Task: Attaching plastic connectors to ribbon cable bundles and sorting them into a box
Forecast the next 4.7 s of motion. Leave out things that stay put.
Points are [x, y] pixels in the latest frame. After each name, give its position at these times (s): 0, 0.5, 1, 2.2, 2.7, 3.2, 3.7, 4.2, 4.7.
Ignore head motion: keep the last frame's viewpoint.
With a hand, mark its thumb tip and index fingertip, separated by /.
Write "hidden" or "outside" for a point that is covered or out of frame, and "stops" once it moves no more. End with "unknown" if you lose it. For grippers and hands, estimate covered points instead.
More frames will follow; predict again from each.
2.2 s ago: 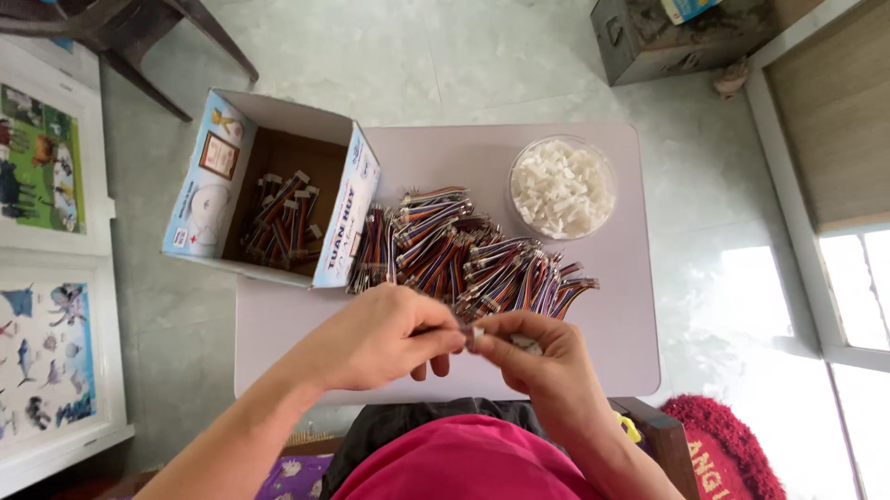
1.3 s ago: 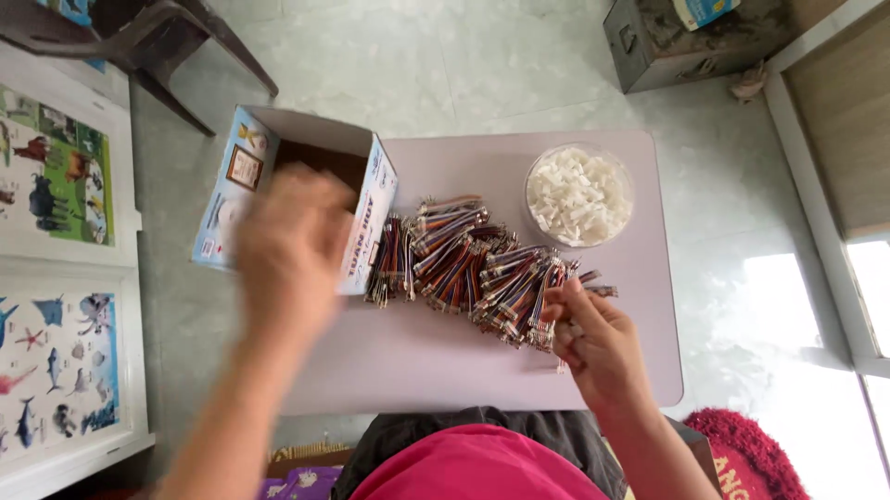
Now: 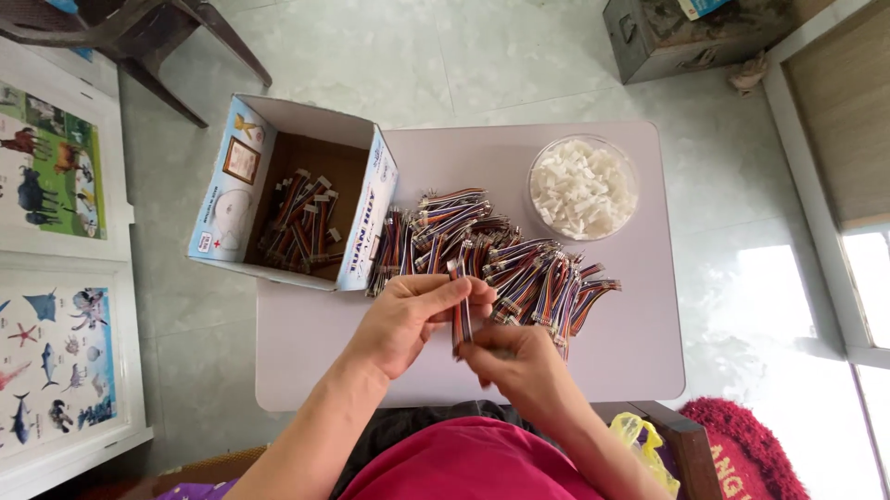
multicolored ribbon cable: [460, 308] [469, 337] [477, 316] [484, 349] [486, 354] [471, 343] [463, 350] [462, 344] [464, 335]
white plastic connector: hidden hidden hidden [504, 349] [506, 356] [501, 348] [494, 339] [496, 340] [487, 335]
handful of white plastic connectors: hidden hidden [529, 338] hidden [565, 384] [545, 352] [540, 345] [538, 346] [527, 349]
left hand: [467, 286]/[485, 290] [503, 319]/[508, 325] [486, 322]/[496, 329] [488, 358]/[482, 376] [491, 365]/[486, 383] [491, 356]/[483, 377] [477, 332]/[471, 367] [480, 349]/[457, 386] [479, 339]/[444, 368]
right hand: [465, 349]/[457, 365] [517, 298]/[497, 321] [514, 304]/[498, 302] [513, 348]/[498, 341] [515, 359]/[500, 349] [497, 350]/[497, 351] [495, 345]/[493, 348] [497, 344]/[493, 341] [483, 341]/[482, 342]

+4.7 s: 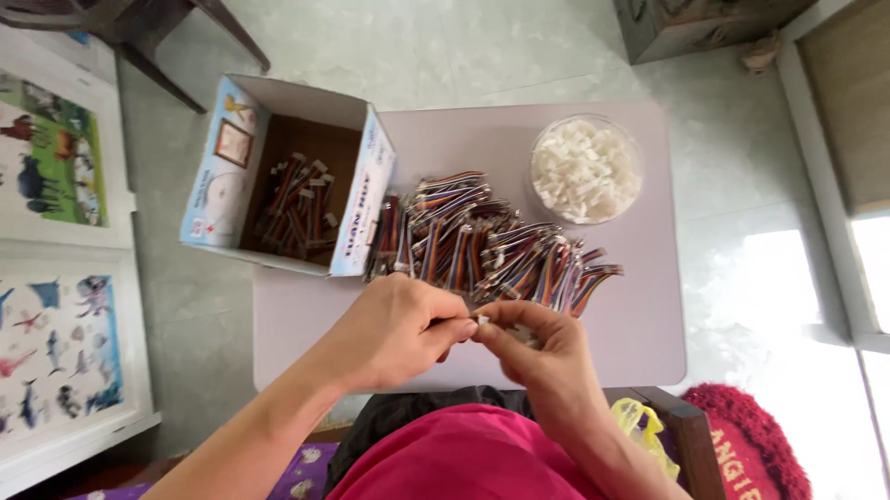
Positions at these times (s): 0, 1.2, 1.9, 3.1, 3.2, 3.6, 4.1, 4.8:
multicolored ribbon cable: hidden [485, 262] [468, 316] [487, 332] [487, 335] [485, 339] stops
handful of white plastic connectors: [523, 335] hidden hidden [541, 344] [536, 351] [543, 355] [551, 361] [557, 366]
left hand: [474, 324]/[438, 353] [488, 286]/[478, 293] [487, 297]/[507, 299] [495, 343]/[492, 370] [493, 346]/[493, 371] [485, 348]/[489, 369] [490, 350]/[482, 372] [490, 353]/[482, 371]
right hand: [479, 326]/[477, 327] [476, 306]/[466, 308] [511, 334]/[496, 343] [508, 313]/[494, 286] [507, 315]/[495, 295] [503, 341]/[479, 335] [515, 338]/[500, 328] [514, 344]/[504, 338]

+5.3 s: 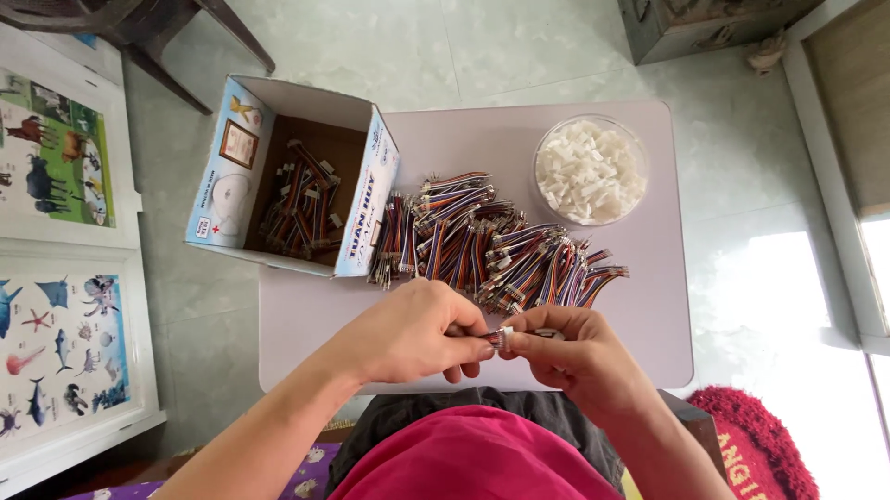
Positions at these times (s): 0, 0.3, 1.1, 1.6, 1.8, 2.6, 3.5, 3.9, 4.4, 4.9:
multicolored ribbon cable: [484, 339] [472, 328] [486, 328] [462, 319] [461, 321] hidden hidden hidden hidden hidden
multicolored ribbon cable: hidden hidden hidden hidden hidden hidden [476, 339] [482, 308] [495, 350] [501, 353]
white plastic connector: [506, 336] [496, 335] [504, 321] [498, 320] [493, 320] hidden hidden hidden hidden hidden
handful of white plastic connectors: [547, 335] [546, 344] [546, 328] [541, 332] [536, 334] hidden hidden [534, 334] [545, 361] hidden
left hand: [491, 350]/[480, 370] [489, 343]/[481, 361] [492, 316]/[484, 350] [482, 324]/[466, 355] [481, 322]/[465, 351] [461, 269]/[431, 281] [501, 321]/[516, 323] [493, 318]/[500, 338] [503, 359]/[498, 386] [506, 358]/[504, 379]
right hand: [512, 343]/[506, 338] [493, 340]/[492, 338] [504, 325]/[500, 325] [495, 324]/[495, 325] [489, 325]/[487, 324] [526, 292]/[508, 300] [529, 303]/[506, 325] [544, 309]/[501, 278] [520, 333]/[492, 322] [529, 348]/[523, 344]

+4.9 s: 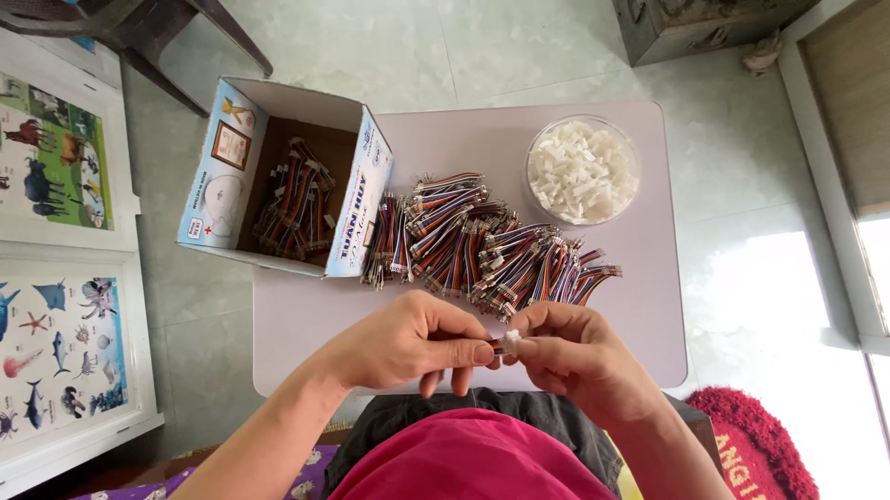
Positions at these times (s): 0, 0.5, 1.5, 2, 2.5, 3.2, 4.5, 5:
multicolored ribbon cable: [488, 350] [484, 350] [483, 349] [473, 340] [462, 343] [451, 331] hidden hidden
multicolored ribbon cable: hidden hidden hidden hidden hidden hidden [468, 266] [451, 302]
white plastic connector: [510, 342] [504, 346] [502, 348] [493, 338] [488, 343] [483, 327] hidden hidden
left hand: [493, 355]/[491, 377] [490, 358]/[482, 380] [487, 368]/[474, 384] [484, 352]/[470, 374] [471, 352]/[460, 373] [469, 340]/[455, 365] [451, 301]/[447, 316] [452, 279]/[472, 277]
right hand: [518, 346]/[512, 342] [513, 351]/[496, 342] [513, 355]/[495, 336] [494, 343]/[486, 333] [493, 344]/[485, 341] [485, 333]/[482, 325] [470, 298]/[453, 317] [448, 347]/[443, 365]

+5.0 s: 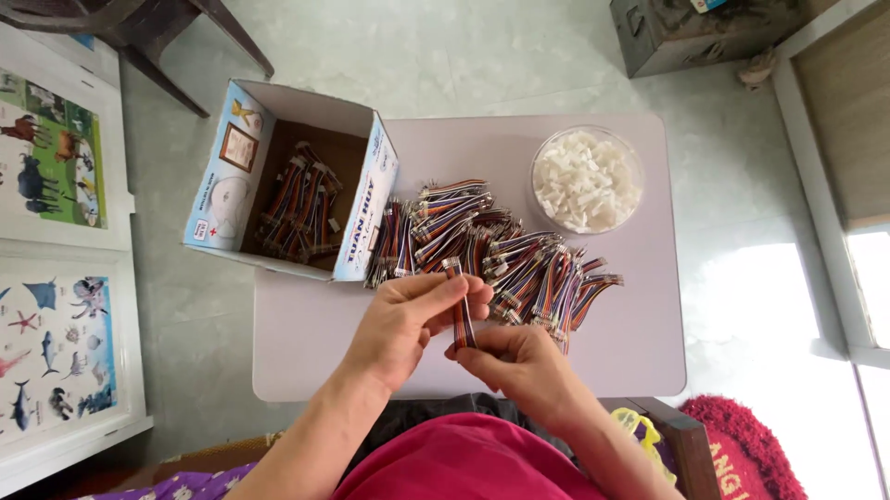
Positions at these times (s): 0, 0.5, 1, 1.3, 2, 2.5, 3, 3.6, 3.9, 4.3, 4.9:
multicolored ribbon cable: [460, 307] [495, 310] [490, 346] [489, 351] [489, 364] [490, 366] [492, 369] [475, 350] [475, 344] [465, 312] hidden
white plastic connector: hidden hidden hidden hidden [504, 361] [505, 362] [506, 367] [502, 358] [496, 345] [478, 319] hidden
left hand: [463, 284]/[482, 283] [504, 325]/[507, 342] [495, 355]/[499, 373] [494, 362]/[494, 382] [493, 376]/[490, 393] [494, 377]/[483, 398] [495, 378]/[488, 395] [497, 364]/[486, 386] [483, 348]/[461, 381] [463, 341]/[471, 350] [476, 294]/[463, 308]
right hand: [456, 353]/[451, 370] [524, 301]/[500, 314] [515, 337]/[501, 320] [511, 354]/[513, 352] [505, 372]/[485, 346] [514, 367]/[497, 347] [518, 375]/[499, 352] [499, 360]/[492, 353] [494, 349]/[489, 343] [488, 336]/[476, 325] [533, 302]/[517, 298]

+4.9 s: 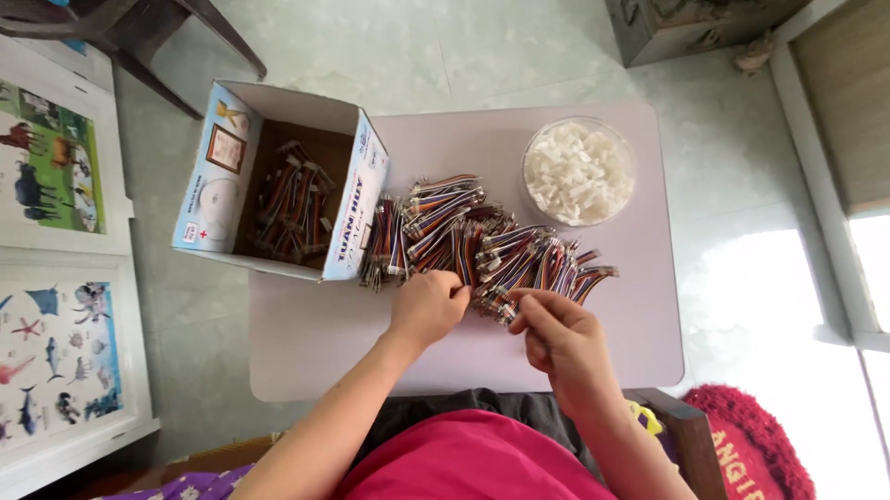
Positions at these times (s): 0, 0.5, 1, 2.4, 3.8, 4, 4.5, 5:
multicolored ribbon cable: hidden [455, 279] [463, 307] [479, 325] [488, 357] [488, 363] [484, 357] [479, 340]
white plastic connector: hidden hidden hidden hidden [506, 354] [509, 360] [502, 356] [492, 338]
left hand: [472, 291]/[460, 305] [474, 308]/[456, 304] [458, 284]/[478, 278] [482, 337]/[491, 353] [495, 367]/[482, 388] [492, 371]/[483, 390] [490, 371]/[484, 382] [493, 352]/[478, 372]
right hand: [527, 297]/[512, 294] [472, 325]/[468, 312] [478, 345]/[473, 355] [522, 320]/[502, 301] [514, 359]/[497, 346] [519, 366]/[503, 349] [511, 360]/[497, 348] [493, 346]/[489, 338]

